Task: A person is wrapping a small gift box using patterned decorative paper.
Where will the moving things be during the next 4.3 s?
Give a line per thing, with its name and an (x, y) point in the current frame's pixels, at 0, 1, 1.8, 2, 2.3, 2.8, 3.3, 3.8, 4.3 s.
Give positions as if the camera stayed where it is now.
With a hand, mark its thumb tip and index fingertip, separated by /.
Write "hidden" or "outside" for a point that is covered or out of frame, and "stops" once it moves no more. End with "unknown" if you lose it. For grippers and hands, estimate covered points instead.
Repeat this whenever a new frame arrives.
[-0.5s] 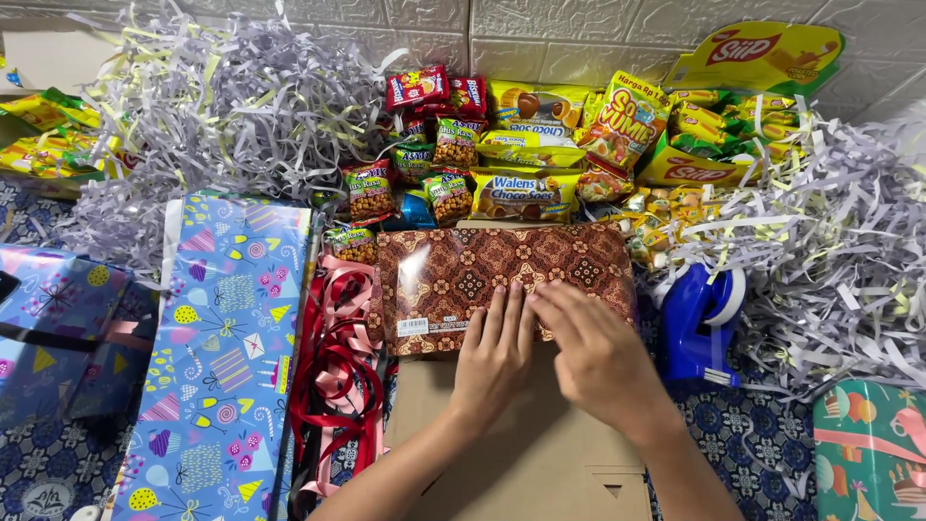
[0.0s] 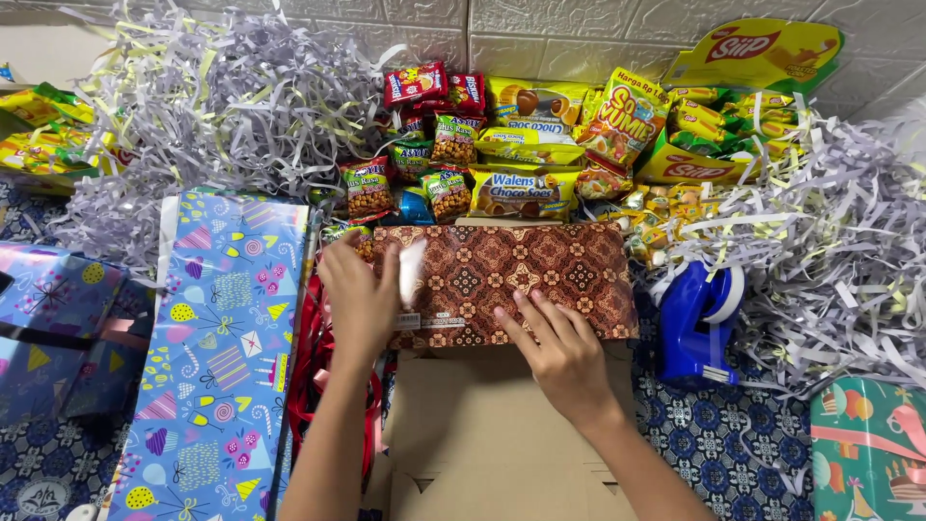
left hand: (393, 249)/(362, 237) (390, 236)/(356, 212) (544, 346)/(544, 279) (537, 349)/(533, 287) (515, 319)/(533, 298) (508, 320)/(528, 294) (410, 276)/(361, 258) (428, 314)/(413, 318) (418, 307)/(401, 306)
right hand: (531, 326)/(497, 308) (532, 323)/(493, 307) (624, 292)/(644, 277) (629, 294)/(633, 281) (634, 297)/(638, 284) (599, 321)/(583, 295) (522, 332)/(511, 326) (554, 313)/(539, 312) (554, 314)/(537, 311)

